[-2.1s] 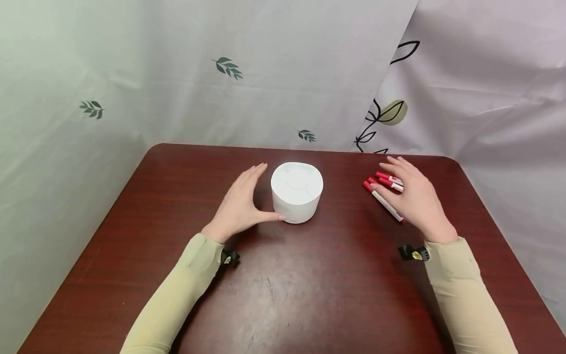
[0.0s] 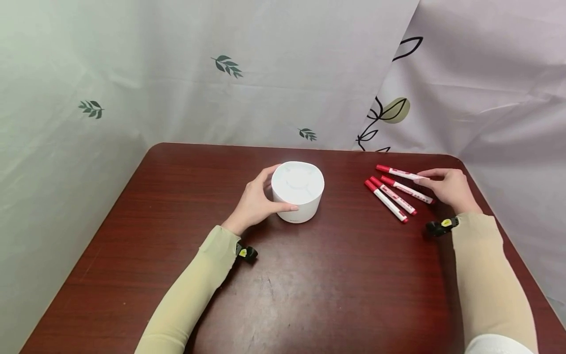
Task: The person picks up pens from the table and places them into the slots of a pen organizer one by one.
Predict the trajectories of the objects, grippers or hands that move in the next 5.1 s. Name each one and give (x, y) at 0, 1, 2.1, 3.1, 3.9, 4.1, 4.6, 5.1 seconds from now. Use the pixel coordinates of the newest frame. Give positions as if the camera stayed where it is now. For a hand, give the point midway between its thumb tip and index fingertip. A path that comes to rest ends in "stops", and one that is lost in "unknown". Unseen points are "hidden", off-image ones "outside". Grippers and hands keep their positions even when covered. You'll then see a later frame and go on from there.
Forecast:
red and white marker: (402, 174) (403, 157) (355, 147) (319, 180) (295, 158) stops
right hand: (418, 178) (416, 150) (367, 133) (319, 170) (335, 174) (354, 175) (404, 174) (427, 180)

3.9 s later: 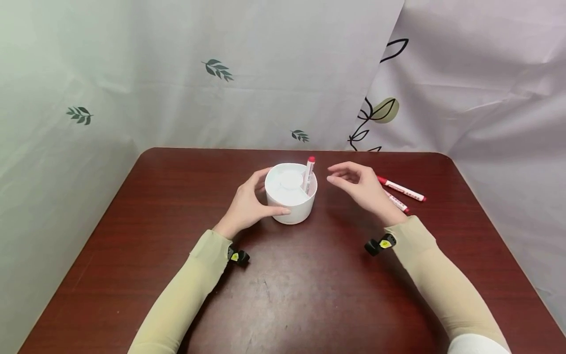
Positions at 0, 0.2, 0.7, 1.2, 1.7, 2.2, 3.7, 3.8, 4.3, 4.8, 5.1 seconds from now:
red and white marker: (402, 190) (402, 190) (402, 190) (402, 190) (402, 190) (398, 187) (409, 162) (407, 162) (392, 162) (368, 165) (353, 167)
right hand: (328, 174) (346, 175) (394, 173) (418, 178) (415, 189) (411, 192) (424, 158) (422, 157) (404, 155) (378, 156) (361, 157)

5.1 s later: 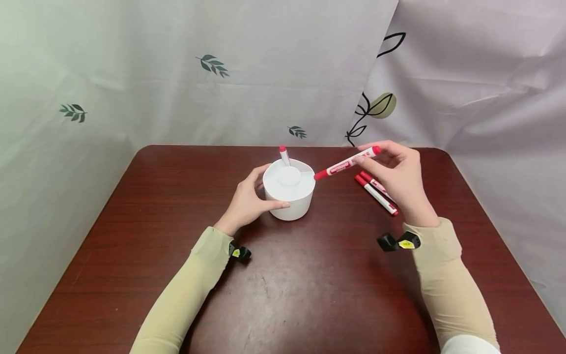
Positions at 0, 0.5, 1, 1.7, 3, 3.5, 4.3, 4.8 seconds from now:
red and white marker: (348, 163) (328, 163) (314, 177) (310, 180) (283, 157) stops
right hand: (358, 153) (334, 154) (315, 167) (308, 174) (363, 168) (389, 163) (402, 174) (396, 189)

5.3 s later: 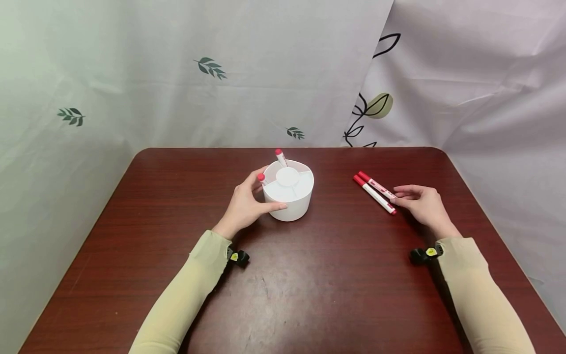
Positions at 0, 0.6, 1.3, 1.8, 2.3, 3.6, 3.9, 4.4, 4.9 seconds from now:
red and white marker: (380, 189) (380, 186) (382, 175) (379, 163) (373, 162) (326, 164) (312, 178) (309, 180) (285, 158)
right hand: (393, 196) (391, 196) (395, 182) (395, 169) (391, 157) (336, 146) (314, 163) (310, 170) (324, 172)

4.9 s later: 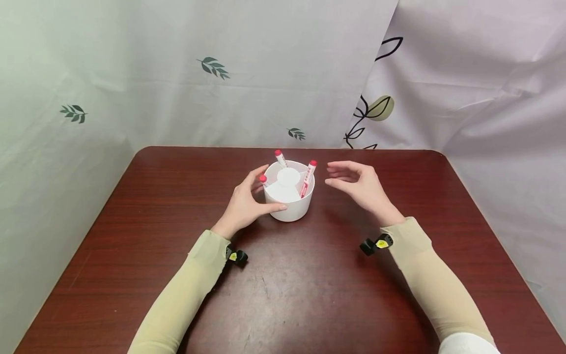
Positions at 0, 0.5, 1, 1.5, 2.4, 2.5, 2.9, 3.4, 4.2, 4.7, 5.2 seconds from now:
red and white marker: (376, 196) (376, 196) (376, 196) (376, 196) (375, 195) (375, 195) (374, 195) (371, 192) (365, 168) (349, 162) (333, 162)
right hand: (325, 173) (346, 173) (366, 173) (386, 182) (383, 205) (382, 208) (385, 206) (387, 193) (386, 163) (368, 152) (348, 147)

